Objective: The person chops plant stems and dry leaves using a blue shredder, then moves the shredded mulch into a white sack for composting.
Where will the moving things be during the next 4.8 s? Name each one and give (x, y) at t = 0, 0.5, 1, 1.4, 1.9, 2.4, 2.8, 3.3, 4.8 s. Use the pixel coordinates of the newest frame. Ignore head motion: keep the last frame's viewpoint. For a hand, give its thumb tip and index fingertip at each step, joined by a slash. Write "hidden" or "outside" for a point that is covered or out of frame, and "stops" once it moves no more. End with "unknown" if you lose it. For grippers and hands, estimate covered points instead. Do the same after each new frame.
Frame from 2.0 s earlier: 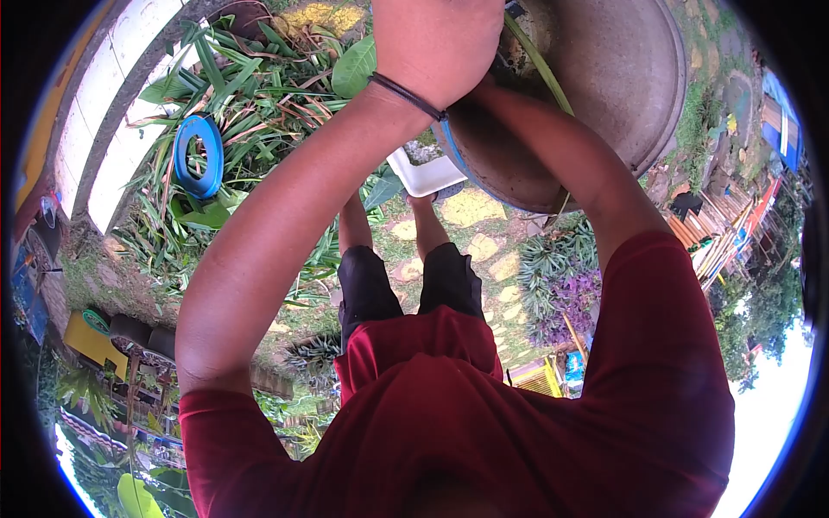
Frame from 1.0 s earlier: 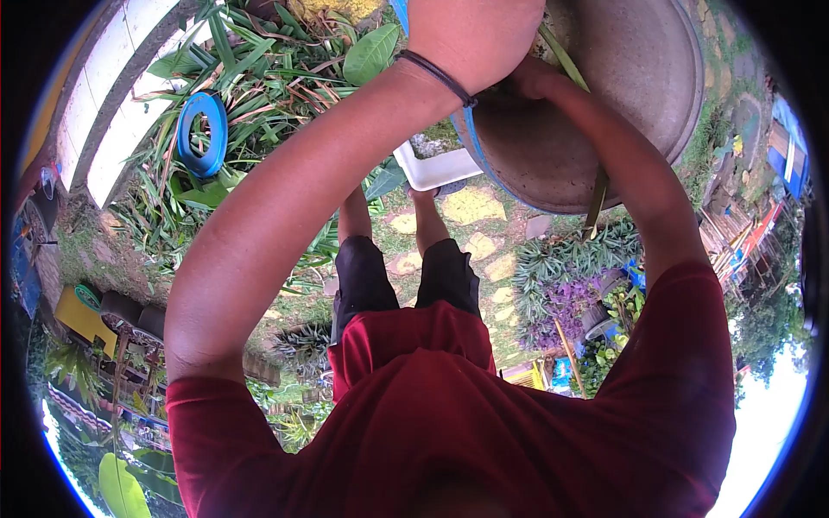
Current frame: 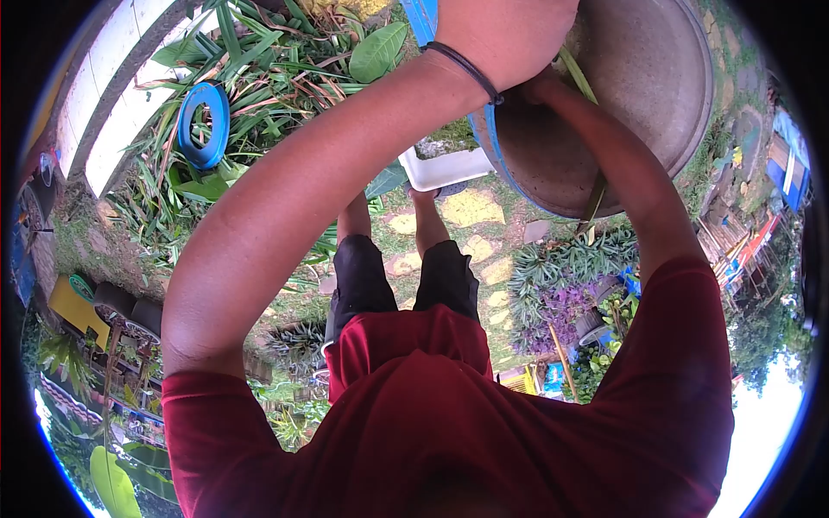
red-handled pruning shears: hidden hidden hidden hidden hidden hidden hidden outside (138, 227)
long green plant stem: (583, 83) (583, 83) (583, 83) (583, 83) (583, 83) (583, 83) (583, 83) (583, 83) (711, 258)
left hand: outside outside outside outside outside outside outside outside (200, 280)/(275, 229)
right hand: (509, 78)/(517, 66) (518, 73)/(517, 71) (527, 73)/(526, 66) (524, 63)/(524, 58) (510, 75)/(513, 54) (489, 85)/(486, 71) (674, 236)/(651, 167) (569, 298)/(579, 247) (642, 296)/(624, 309)

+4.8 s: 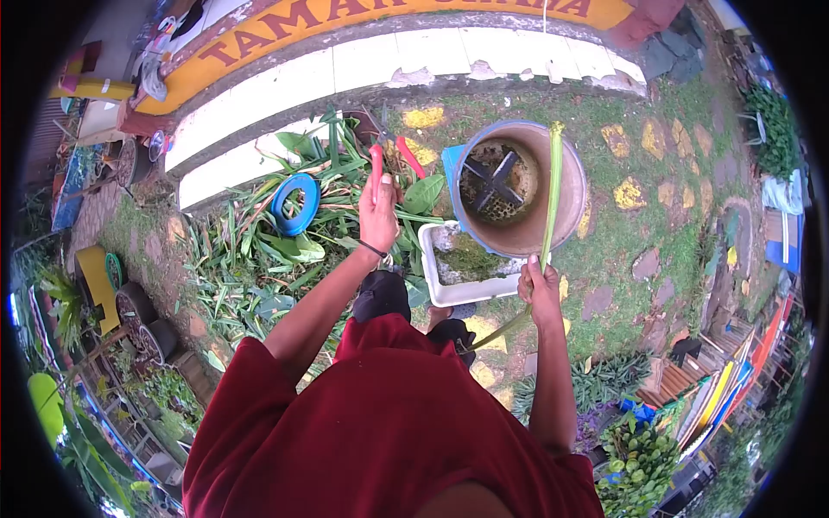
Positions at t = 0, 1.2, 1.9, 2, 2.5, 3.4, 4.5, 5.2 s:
blue ring-shaped shredder lid: (295, 203) (295, 203) (299, 201) (299, 202) (267, 204) (528, 195) stops
red-handled pruning shears: (377, 166) (407, 248) (408, 255) (407, 256) (405, 259) (483, 332) (536, 375) (530, 354)
long green plant stem: (551, 220) (412, 229) (405, 234) (404, 235) (401, 239) (481, 303) (554, 356) (565, 308)
left hand: (388, 177)/(397, 184) (320, 226)/(308, 215) (320, 219)/(299, 206) (317, 219)/(298, 206) (267, 206)/(268, 207) (497, 260)/(525, 227) (495, 261)/(520, 227) (534, 355)/(537, 348)
right hand: (527, 255)/(524, 270) (409, 255)/(416, 256) (409, 261)/(414, 261) (408, 262)/(414, 262) (408, 265)/(417, 264) (484, 340)/(499, 340) (533, 379)/(531, 389) (531, 365)/(530, 369)

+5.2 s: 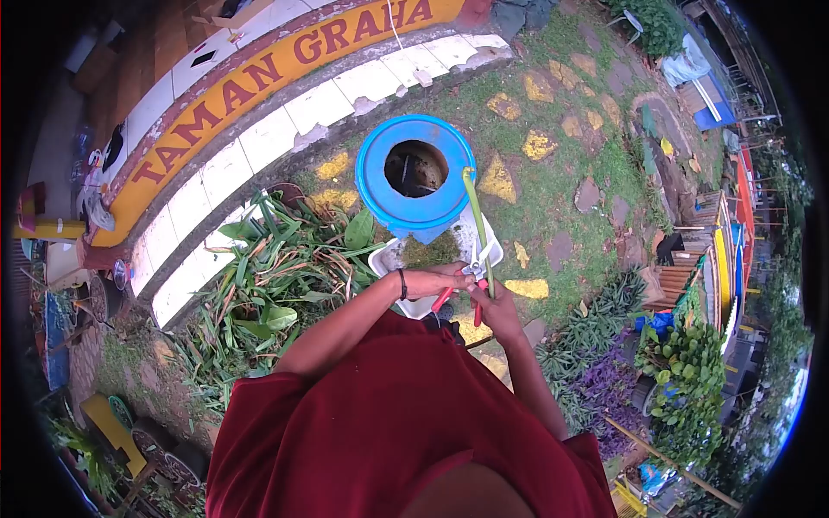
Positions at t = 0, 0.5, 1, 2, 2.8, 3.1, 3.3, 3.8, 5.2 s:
red-handled pruning shears: (469, 278) (507, 298) (527, 330) (498, 331) (622, 346) (625, 329) (595, 284) (467, 164) (659, 239)
long green plant stem: (481, 231) (528, 259) (588, 326) (601, 313) (670, 289) (668, 273) (653, 275) (651, 251) (663, 245)
short green stem piece: hidden hidden hidden hidden hidden hidden (605, 291) (466, 181) hidden
left hand: (469, 274)/(477, 274) (509, 304)/(510, 306) (528, 313)/(524, 318) (505, 330)/(498, 334) (630, 344)/(623, 346) (634, 324)/(624, 330) (595, 272)/(593, 290) (465, 146)/(464, 149) (662, 240)/(658, 250)
right hand: (475, 286)/(478, 292) (505, 312)/(508, 306) (581, 340)/(574, 344) (596, 322)/(587, 327) (666, 293)/(654, 306) (666, 278)/(654, 293) (658, 281)/(647, 300) (652, 261)/(644, 276) (659, 257)/(659, 267)

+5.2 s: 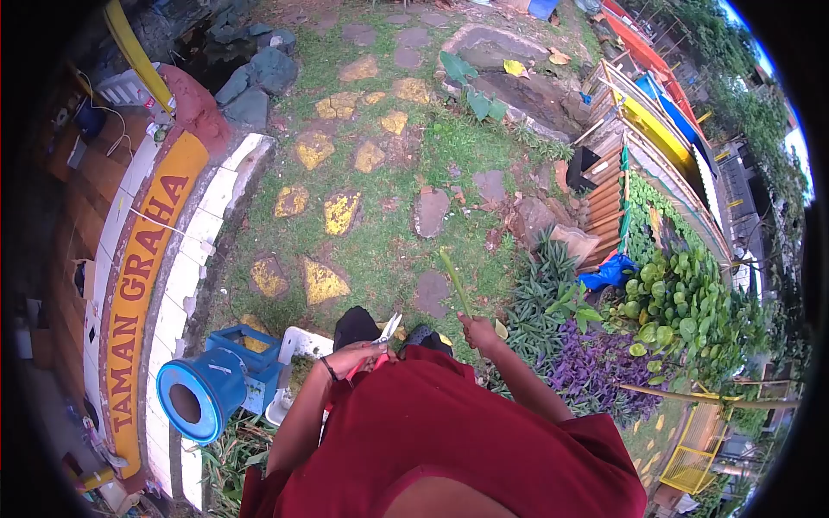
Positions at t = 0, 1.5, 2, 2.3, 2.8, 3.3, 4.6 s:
red-handled pruning shears: (380, 344) (250, 113) (273, 29) (270, 20) (270, 6) outside outside
long green plant stem: (457, 287) (267, 83) (276, 26) (269, 9) (271, 3) outside outside
left hand: (383, 343)/(392, 357) (250, 103)/(261, 104) (276, 24)/(282, 26) (273, 15)/(275, 16) (274, 2)/(274, 3) outside outside
right hand: (457, 313)/(466, 326) (270, 87)/(279, 98) (277, 29)/(286, 33) (278, 2)/(286, 11) (345, 34)/(350, 37) (376, 6)/(380, 11) outside

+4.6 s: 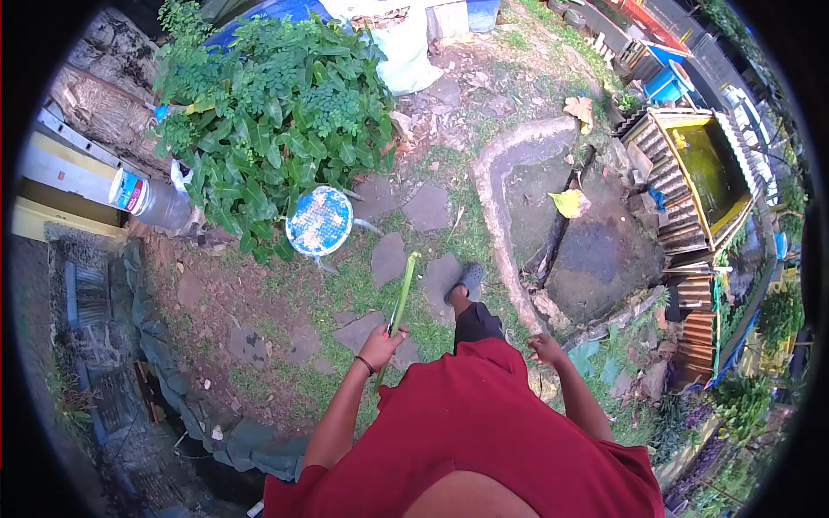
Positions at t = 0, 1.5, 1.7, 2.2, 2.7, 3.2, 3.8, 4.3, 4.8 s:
red-handled pruning shears: (390, 332) (389, 142) (403, 146) (440, 167) (444, 164) (442, 162) (441, 160) (440, 157) (448, 167)
long green plant stem: (400, 308) (391, 141) (406, 146) (441, 166) (446, 164) (445, 162) (435, 155) (443, 157) (450, 166)
bunch of dry brown leaves: hidden (383, 118) (385, 124) (433, 139) (405, 154) (407, 164) (402, 160) (398, 157) (435, 137)
left hand: (403, 335)/(404, 333) (398, 140)/(398, 142) (414, 144)/(415, 145) (445, 165)/(446, 166) (450, 161)/(450, 162) (447, 159)/(448, 160) (439, 151)/(438, 153) (446, 153)/(446, 153) (453, 165)/(454, 166)
right hand: (529, 339)/(530, 341) (384, 124)/(392, 112) (392, 128)/(390, 125) (440, 137)/(439, 140) (399, 148)/(397, 140) (399, 154)/(397, 155) (378, 144)/(374, 145) (403, 153)/(397, 150) (449, 139)/(444, 133)

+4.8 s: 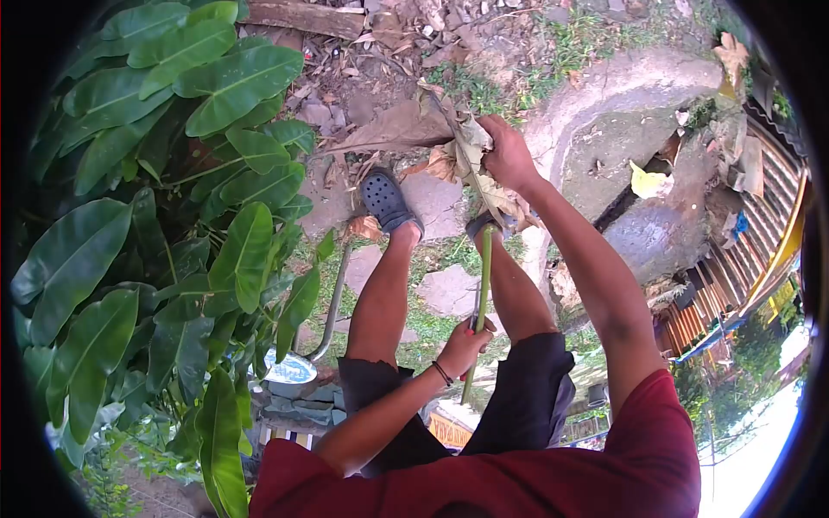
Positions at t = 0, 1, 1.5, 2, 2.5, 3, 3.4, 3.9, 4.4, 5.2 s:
long green plant stem: (482, 304) outside outside hidden (567, 493) (565, 479) (559, 454) (544, 464) (530, 456) (537, 463)
bunch of dry brown leaves: (447, 145) (699, 417) (695, 478) (550, 515) (440, 499) (417, 486) (406, 482) (415, 472) (431, 469) (451, 466)
left hand: (489, 333)/(491, 330) outside outside outside (545, 495)/(546, 485) (545, 490)/(546, 484) (550, 459)/(550, 454) (536, 466)/(536, 463) (517, 461)/(518, 457) (534, 464)/(534, 462)
right hand: (491, 154)/(478, 124) (699, 425)/(717, 393) (679, 492)/(689, 478) outside/(549, 515) (435, 505)/(435, 500) (415, 490)/(417, 485) (404, 488)/(406, 481) (413, 475)/(417, 470) unknown

